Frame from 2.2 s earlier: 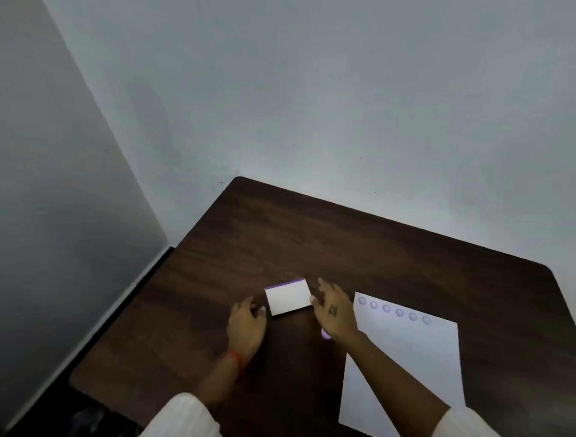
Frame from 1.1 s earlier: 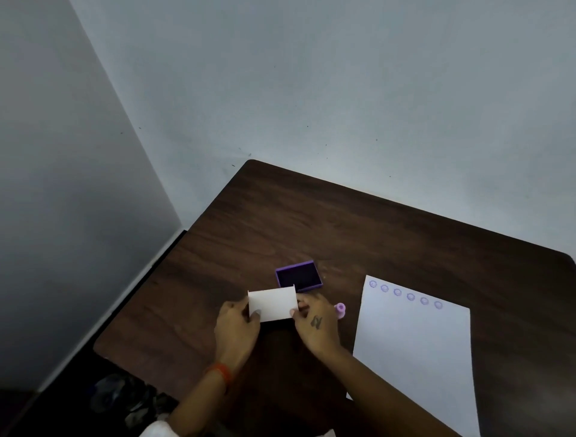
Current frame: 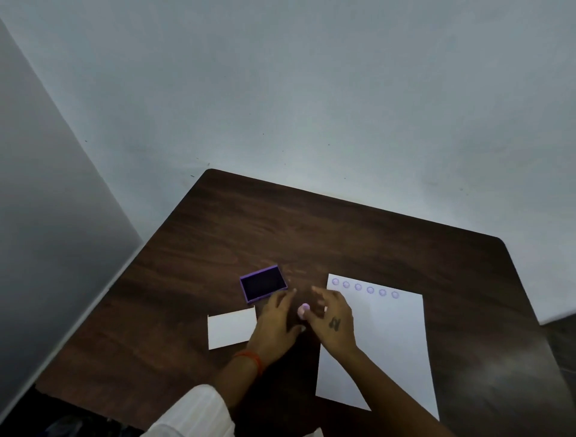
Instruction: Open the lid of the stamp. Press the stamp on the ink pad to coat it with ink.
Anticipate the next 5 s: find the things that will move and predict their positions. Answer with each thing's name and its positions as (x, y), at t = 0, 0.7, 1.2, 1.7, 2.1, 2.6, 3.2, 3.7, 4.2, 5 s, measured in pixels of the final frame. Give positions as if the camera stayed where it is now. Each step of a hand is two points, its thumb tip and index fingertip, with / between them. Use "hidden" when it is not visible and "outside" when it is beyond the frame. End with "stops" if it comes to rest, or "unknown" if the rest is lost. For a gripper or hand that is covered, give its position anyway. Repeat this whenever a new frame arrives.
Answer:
small purple stamp: (304, 310) (307, 306) (310, 301) (320, 295) (322, 292) (311, 284) (275, 268) (250, 285) (250, 287) (249, 277)
left hand: (303, 324)/(295, 287) (307, 312)/(305, 305) (310, 307)/(308, 296) (308, 316)/(307, 304) (302, 322)/(300, 312) (271, 301)/(264, 279) (254, 297)/(239, 268) stops
right hand: (299, 301)/(312, 286) (304, 307)/(305, 307) (305, 299)/(308, 295) (322, 297)/(318, 294) (324, 297)/(319, 293) (315, 293)/(309, 281) (282, 274)/(274, 265) (254, 291)/(248, 286) (253, 291)/(247, 278) (251, 287)/(248, 274)

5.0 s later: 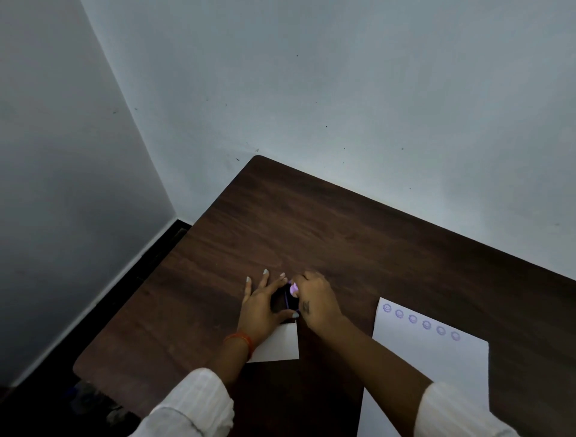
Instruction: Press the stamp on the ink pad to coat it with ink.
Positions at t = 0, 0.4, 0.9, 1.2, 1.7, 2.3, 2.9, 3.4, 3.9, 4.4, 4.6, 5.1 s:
small purple stamp: (295, 289) (293, 290) (296, 301) (296, 302) (308, 300) (311, 293) (318, 295) (318, 285) (318, 284) (306, 287) (305, 289) (295, 290)
right hand: (296, 299)/(293, 283) (297, 295)/(292, 283) (296, 301)/(292, 286) (298, 296)/(294, 288) (310, 298)/(303, 290) (312, 287)/(311, 291) (318, 292)/(314, 286) (318, 283)/(316, 278) (320, 282)/(318, 279) (311, 283)/(308, 279) (307, 290)/(304, 276) (301, 290)/(297, 284)

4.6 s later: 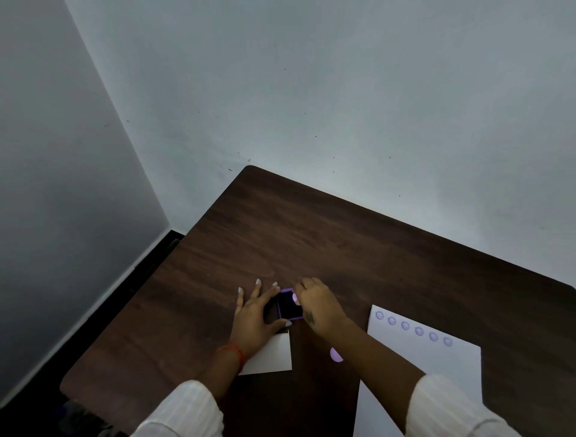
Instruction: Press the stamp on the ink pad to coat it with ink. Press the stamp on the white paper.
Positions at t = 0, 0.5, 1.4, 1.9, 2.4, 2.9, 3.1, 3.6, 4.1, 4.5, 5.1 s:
small purple stamp: (297, 298) (288, 299) (286, 307) (285, 305) (365, 313) (491, 369) (496, 368) (490, 348) (469, 349) (464, 350) (459, 349)
left hand: (289, 316)/(279, 281) (288, 316)/(279, 281) (289, 316)/(278, 280) (289, 315)/(279, 280) (293, 318)/(278, 279) (379, 328)/(375, 294) (426, 350)/(425, 314) (438, 367)/(444, 325) (438, 367)/(446, 333) (437, 367)/(443, 330) (437, 367)/(443, 328)
right hand: (299, 300)/(296, 285) (294, 300)/(289, 294) (290, 310)/(283, 294) (289, 310)/(284, 291) (364, 316)/(360, 308) (494, 378)/(478, 363) (499, 376)/(481, 362) (481, 343)/(491, 343) (465, 345)/(467, 343) (454, 351)/(462, 344) (457, 352)/(458, 340)

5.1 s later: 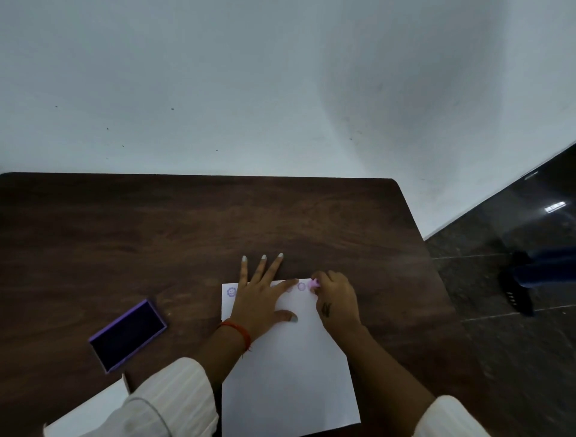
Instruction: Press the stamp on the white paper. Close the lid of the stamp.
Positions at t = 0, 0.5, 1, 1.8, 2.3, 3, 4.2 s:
small purple stamp: (314, 284) (313, 285) (313, 286) (289, 332) (248, 366) (194, 375) (189, 372)
round purple stamp cap: (189, 366) (189, 366) (189, 366) (189, 366) (190, 362) (179, 380) (174, 382)
left hand: (298, 312)/(297, 272) (298, 313)/(297, 272) (298, 313)/(298, 273) (216, 354)/(200, 311) (197, 371)/(188, 346) (184, 386)/(183, 363) (177, 391)/(174, 368)
right hand: (312, 288)/(312, 275) (310, 290)/(310, 277) (309, 289)/(309, 276) (292, 342)/(281, 332) (250, 369)/(240, 369) (181, 378)/(184, 364) (167, 379)/(176, 369)

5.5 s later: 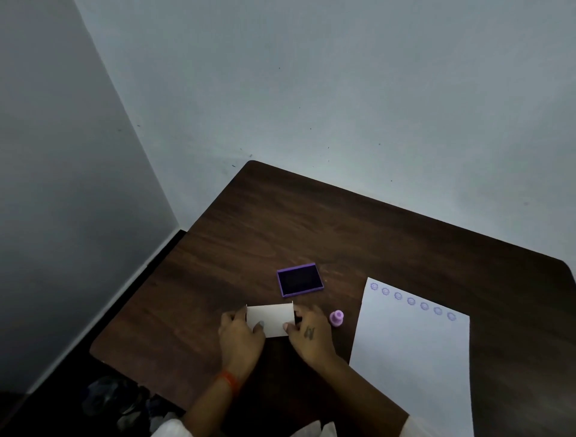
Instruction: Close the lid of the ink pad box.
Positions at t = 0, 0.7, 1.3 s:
white ink pad lid: (271, 321) (302, 281) (302, 283)
left hand: (261, 322)/(245, 306) (292, 287)/(281, 275) (285, 287)/(279, 275)
right hand: (284, 321)/(288, 302) (314, 279)/(318, 266) (314, 279)/(322, 266)

